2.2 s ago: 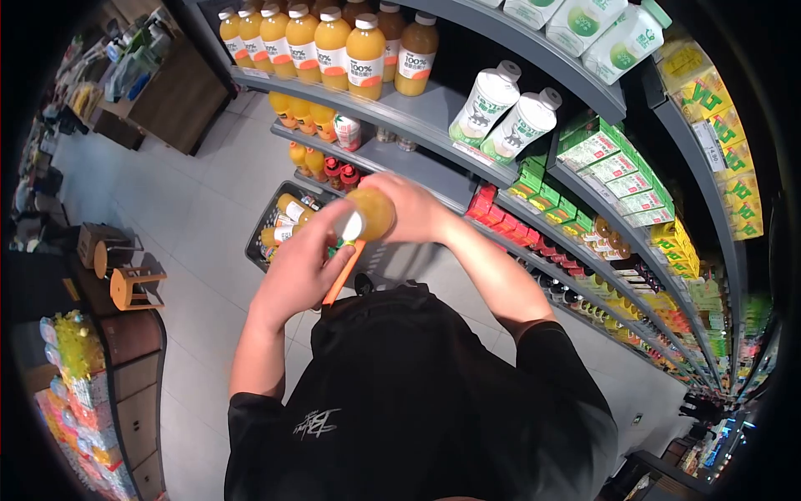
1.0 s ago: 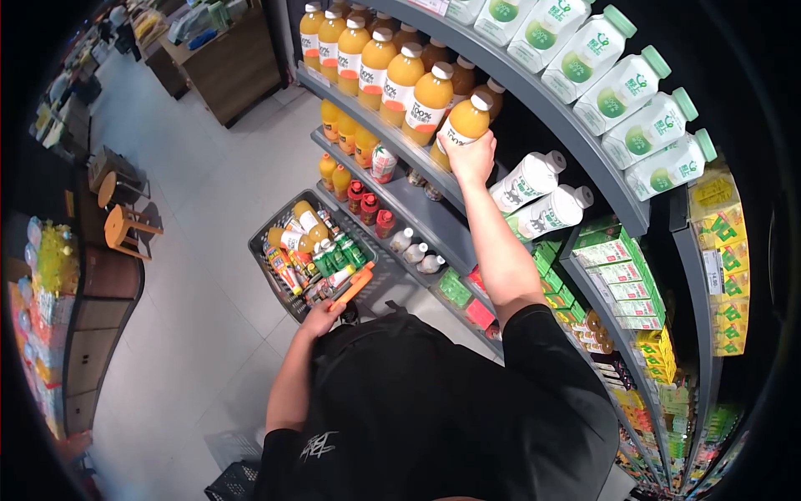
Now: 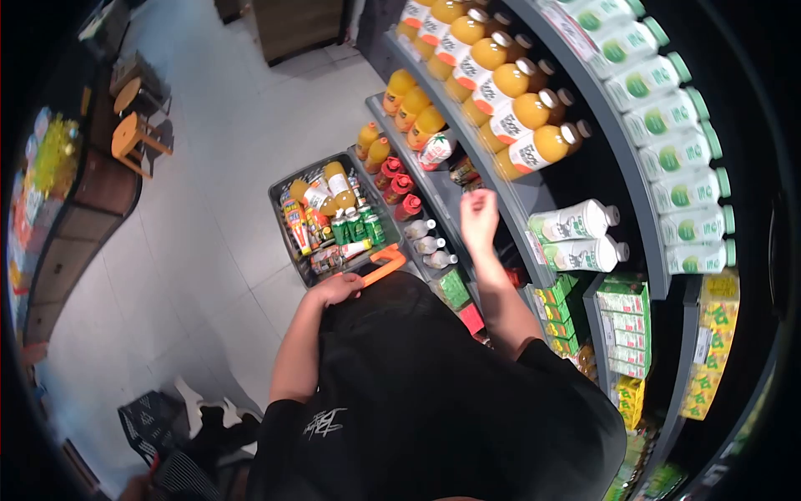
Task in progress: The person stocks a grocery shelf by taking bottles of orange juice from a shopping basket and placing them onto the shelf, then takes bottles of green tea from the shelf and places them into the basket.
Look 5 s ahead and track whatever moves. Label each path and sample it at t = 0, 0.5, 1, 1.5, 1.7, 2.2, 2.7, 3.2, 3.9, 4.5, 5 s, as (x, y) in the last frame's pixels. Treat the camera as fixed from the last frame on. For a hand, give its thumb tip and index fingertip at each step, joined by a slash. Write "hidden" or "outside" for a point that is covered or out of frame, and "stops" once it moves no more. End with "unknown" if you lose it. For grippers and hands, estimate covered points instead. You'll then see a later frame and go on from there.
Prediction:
orange juice bottle with white cap: (339, 185) (339, 185) (339, 185) (339, 185) (339, 185) (334, 174) (312, 221) (275, 353) (253, 331) (250, 190) (360, 188)
orange juice bottle with white cap: (314, 198) (314, 198) (314, 198) (314, 198) (314, 198) (314, 198) (314, 198) (308, 197) (319, 171) (483, 197) (542, 197)
shopping basket with orange handle: (335, 219) (316, 214) (311, 192) (313, 185) stops
left hand: (363, 282)/(362, 290) (345, 269)/(350, 263) (292, 341)/(294, 345) (291, 309)/(295, 312) (280, 293)/(282, 296) (292, 223)/(289, 224) (296, 178)/(284, 160) (280, 320)/(271, 331) (263, 313)/(255, 315) (276, 192)/(264, 171) (433, 220)/(424, 170)
right hand: (460, 199)/(472, 194) (364, 251)/(371, 253) (351, 220)/(357, 221) (352, 205)/(358, 207) (332, 192)/(341, 188) (322, 160)/(332, 166) (315, 149)/(325, 156) (316, 184)/(326, 181) (311, 146)/(324, 145) (527, 188)/(541, 199) (590, 204)/(602, 209)

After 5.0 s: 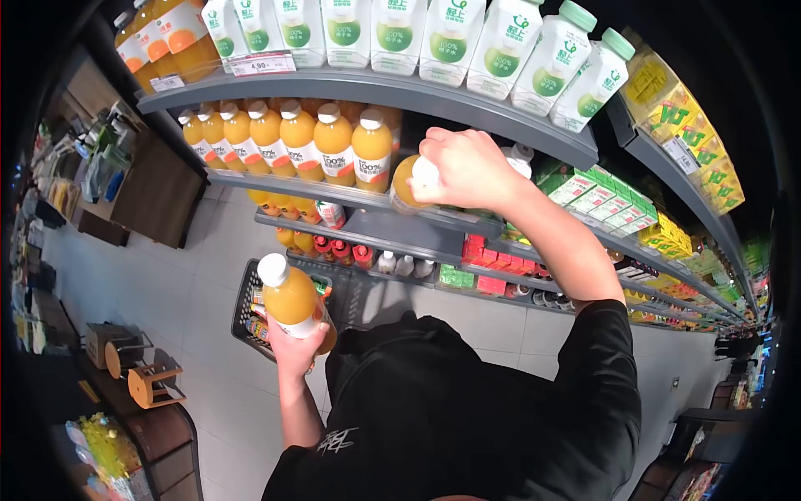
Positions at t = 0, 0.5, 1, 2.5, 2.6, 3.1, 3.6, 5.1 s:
orange juice bottle with white cap: (295, 307) (281, 294) (276, 283) (277, 288) (279, 285) (286, 274) (289, 282) (407, 178)
orange juice bottle with white cap: (413, 183) (414, 181) (421, 167) (414, 161) (414, 160) (411, 163) (410, 148) (421, 129)
left hand: (326, 324)/(290, 293) (311, 311)/(278, 276) (300, 302)/(271, 269) (300, 306)/(272, 274) (302, 306)/(273, 272) (311, 300)/(285, 263) (309, 302)/(281, 268) (319, 271)/(315, 269)
right hand: (419, 185)/(442, 167) (417, 172)/(442, 157) (414, 159)/(445, 149) (406, 140)/(429, 126) (408, 135)/(426, 115) (422, 112)/(419, 102) (412, 96)/(414, 85) (390, 156)/(412, 144)

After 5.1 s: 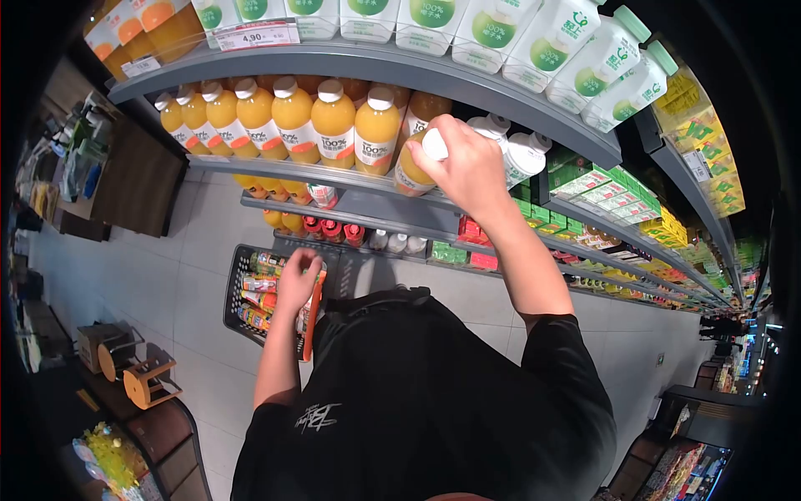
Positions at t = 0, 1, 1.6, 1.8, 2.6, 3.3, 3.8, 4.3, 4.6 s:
orange juice bottle with white cap: (419, 164) (415, 143) (416, 146) (416, 146) (416, 146) (416, 146) (416, 146) (416, 146) hidden
shopping basket with orange handle: (273, 298) (275, 298) (282, 294) (289, 294) (341, 323) (418, 361) (458, 392) (500, 390) (530, 386)
left hand: (320, 263)/(314, 260) (304, 322)/(309, 323) (304, 318)/(317, 331) (304, 321)/(317, 335) (369, 329)/(373, 336) (437, 353)/(434, 357) (473, 386)/(471, 389) (502, 398)/(499, 399) (523, 396)/(518, 397)
right hand: (412, 145)/(437, 133) (420, 139)/(433, 114) (454, 294)/(461, 302) (440, 281)/(447, 285) (503, 308)/(508, 311) (450, 352)/(444, 342) (496, 375)/(478, 373) (522, 386)/(506, 385) (541, 384)/(527, 383)

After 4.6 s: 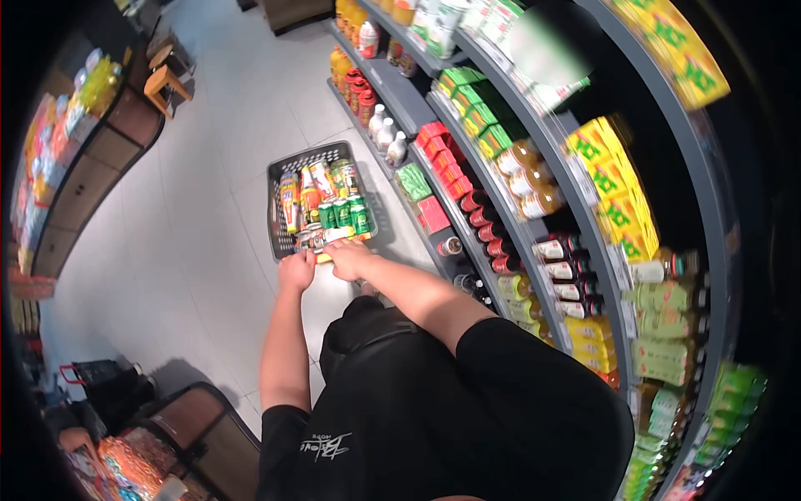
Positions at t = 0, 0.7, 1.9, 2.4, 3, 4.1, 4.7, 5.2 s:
shopping basket with orange handle: (320, 203) (392, 306) (437, 363) (444, 382) (447, 408) (484, 463) (478, 451) (501, 471)
left hand: (310, 250)/(307, 259) (420, 349)/(411, 338) (419, 411)/(414, 403) (426, 426)/(422, 421) (432, 434)/(428, 423) (502, 459)/(488, 456) (483, 455)/(482, 453) (488, 495)/(482, 495)
right hand: (338, 269)/(328, 251) (428, 326)/(424, 324) (468, 431)/(467, 421) (516, 468)/(518, 469) (500, 483)/(499, 477) outside outside outside

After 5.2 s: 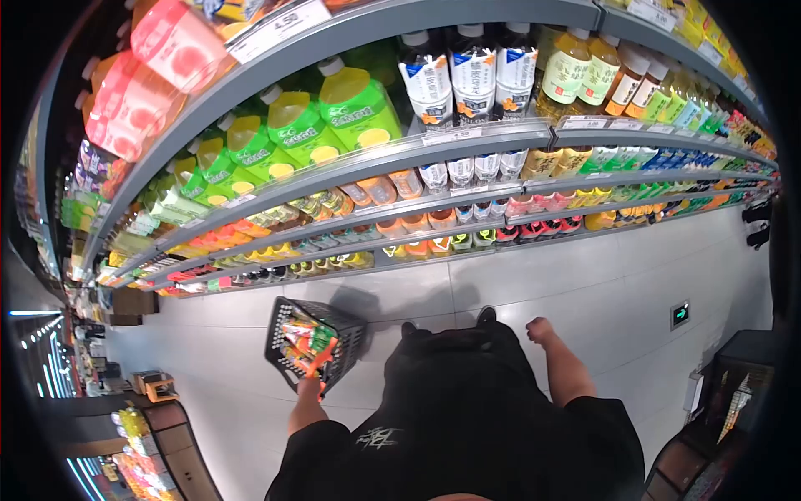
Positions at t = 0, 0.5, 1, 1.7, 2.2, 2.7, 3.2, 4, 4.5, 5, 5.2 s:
shopping basket with orange handle: (313, 343) (340, 355) (345, 361) (320, 360) (304, 365) stops
large green tea bottle: (358, 108) (358, 108) (358, 108) (358, 108) (358, 108) (358, 108) (358, 108) (386, 132) (432, 266) (478, 305) (478, 302)
large green tea bottle: (302, 127) (302, 127) (302, 127) (302, 127) (302, 127) (302, 127) (302, 127) (302, 127) (315, 129) (264, 157) (250, 255)
left hand: (317, 376)/(316, 381) (355, 413)/(343, 417) (361, 411)/(356, 417) (332, 383)/(329, 390) (322, 368)/(321, 370) (312, 358)/(322, 370) (313, 358)/(322, 364) (265, 127)/(249, 115) (289, 102)/(275, 101) (215, 173)/(199, 174) (194, 268)/(190, 268)
right hand: (525, 328)/(526, 331) (524, 323)/(526, 325) (532, 327)/(534, 332) (470, 313)/(477, 314) (416, 348)/(425, 343) (412, 311)/(417, 311) (299, 91)/(322, 73) (370, 150)/(382, 144) (419, 253)/(428, 249) (466, 300)/(480, 291) (461, 298)/(478, 289)

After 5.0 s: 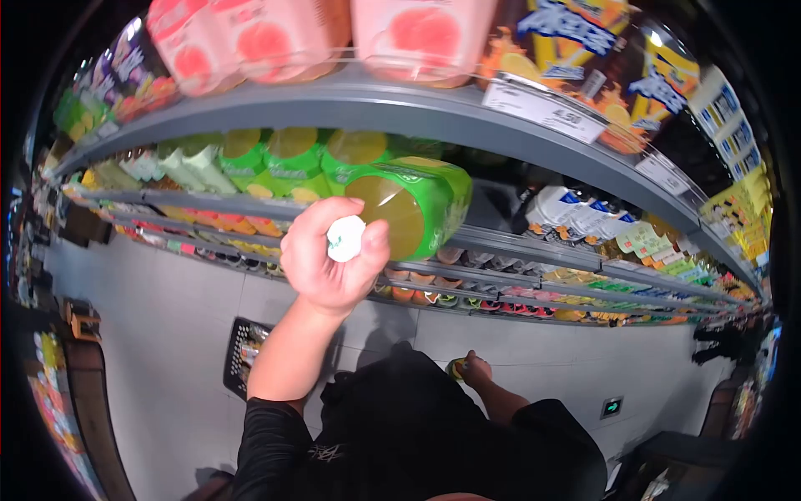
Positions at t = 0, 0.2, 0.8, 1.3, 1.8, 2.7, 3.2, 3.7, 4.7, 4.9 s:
shopping basket with orange handle: (257, 358) (257, 358) (257, 358) (257, 358) (257, 358) (257, 358) (266, 372) (276, 377) stops
large green tea bottle: (458, 368) (456, 365) (399, 324) (284, 341) (293, 382) (295, 386) (295, 386) (295, 386) hidden hidden
large green tea bottle: (407, 208) (322, 300) (250, 448) (263, 465) (252, 425) (284, 398) (284, 395) (284, 395) hidden hidden
large green tea bottle: (350, 157) (350, 157) (350, 157) (350, 157) (350, 157) (350, 157) (350, 157) (350, 157) (362, 177) (379, 194)
left hand: (385, 223)/(348, 205) (259, 310)/(244, 302) (235, 454)/(240, 462) (249, 475)/(255, 481) (238, 432)/(240, 439) (287, 411)/(289, 413) (286, 411)/(291, 411) (287, 408)/(290, 414) (291, 138)/(272, 130) (305, 129)/(283, 116)
right hand: (456, 365)/(469, 360) (450, 361)/(466, 356) (383, 331)/(396, 320) (275, 357)/(280, 345) (281, 394)/(277, 381) (277, 377)/(282, 375) (284, 376)/(290, 374) (326, 327)/(331, 325) (353, 143)/(366, 133) (395, 191)/(411, 173)

